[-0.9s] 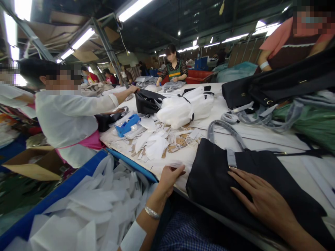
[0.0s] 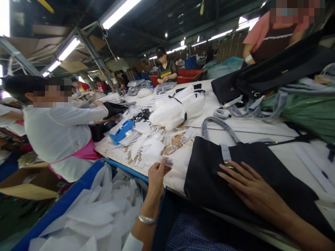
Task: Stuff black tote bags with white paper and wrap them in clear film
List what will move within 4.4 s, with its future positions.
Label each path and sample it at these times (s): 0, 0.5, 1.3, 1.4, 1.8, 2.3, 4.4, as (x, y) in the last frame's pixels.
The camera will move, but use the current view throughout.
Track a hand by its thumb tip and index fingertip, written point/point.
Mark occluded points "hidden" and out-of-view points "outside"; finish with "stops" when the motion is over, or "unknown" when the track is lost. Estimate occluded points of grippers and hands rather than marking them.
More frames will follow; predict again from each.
translucent white wrapping strip: (172, 166) (189, 162) (208, 172) (208, 172) (208, 173) (209, 173) outside
left hand: (167, 157)/(168, 162) (195, 161)/(193, 170) (222, 190)/(226, 177) (221, 190)/(227, 178) (219, 189)/(226, 178) (217, 188)/(225, 178) (218, 183)/(221, 172)
right hand: (233, 185)/(218, 174) (233, 185)/(216, 175) outside outside (323, 187)/(330, 180) outside unknown

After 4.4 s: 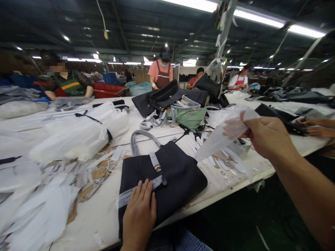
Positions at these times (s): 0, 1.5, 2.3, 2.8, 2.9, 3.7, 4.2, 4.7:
translucent white wrapping strip: (217, 139) (165, 175) (170, 171) (173, 170) (172, 171) (171, 171) (168, 173) (168, 174)
left hand: (152, 195)/(152, 181) (146, 194)/(151, 188) (103, 185)/(104, 184) (143, 181)/(145, 177) (148, 184)/(151, 178) (145, 189)/(150, 179) (142, 191)/(147, 179) (143, 184)/(143, 174)
right hand: (236, 115)/(232, 124) (155, 181)/(146, 185) (154, 203)/(140, 194) (154, 203)/(142, 193) (154, 203)/(143, 193) (156, 201)/(145, 193) (158, 180)/(152, 179) (150, 216)/(140, 194)

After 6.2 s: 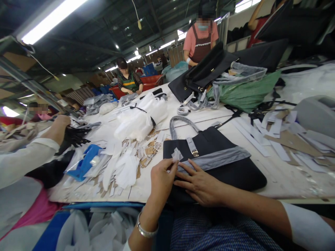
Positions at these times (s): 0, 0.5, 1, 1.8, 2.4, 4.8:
translucent white wrapping strip: (209, 161) (209, 163) (211, 162) (210, 165) (205, 165) (202, 161)
left hand: (176, 163)/(177, 167) (184, 166)/(185, 170) (188, 165)/(191, 167) (191, 170)/(192, 173) (195, 173)/(197, 170) (172, 166)/(173, 166)
right hand: (188, 192)/(173, 183) (177, 195)/(167, 182) (178, 194)/(167, 178) (202, 195)/(191, 193) (201, 165)/(200, 167) (204, 164)/(202, 161)

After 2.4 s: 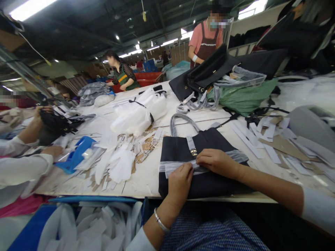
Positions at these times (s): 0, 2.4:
left hand: (191, 170)/(194, 168) (169, 163)/(170, 162)

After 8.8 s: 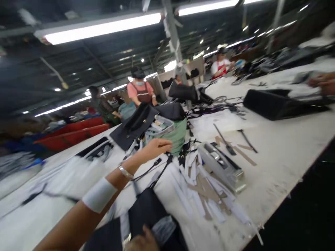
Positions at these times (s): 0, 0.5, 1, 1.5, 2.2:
left hand: (172, 147)/(173, 144) outside outside outside outside

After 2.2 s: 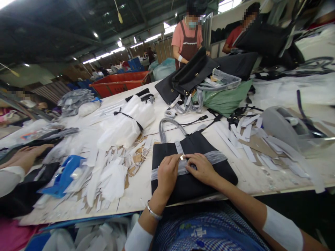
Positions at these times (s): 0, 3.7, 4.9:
translucent white wrapping strip: (187, 165) (186, 167) (181, 169)
left hand: (179, 162)/(183, 157) (183, 181)/(186, 170) (184, 181)/(185, 170)
right hand: (186, 166)/(189, 168) (266, 163)/(264, 158) (184, 165)/(192, 163)

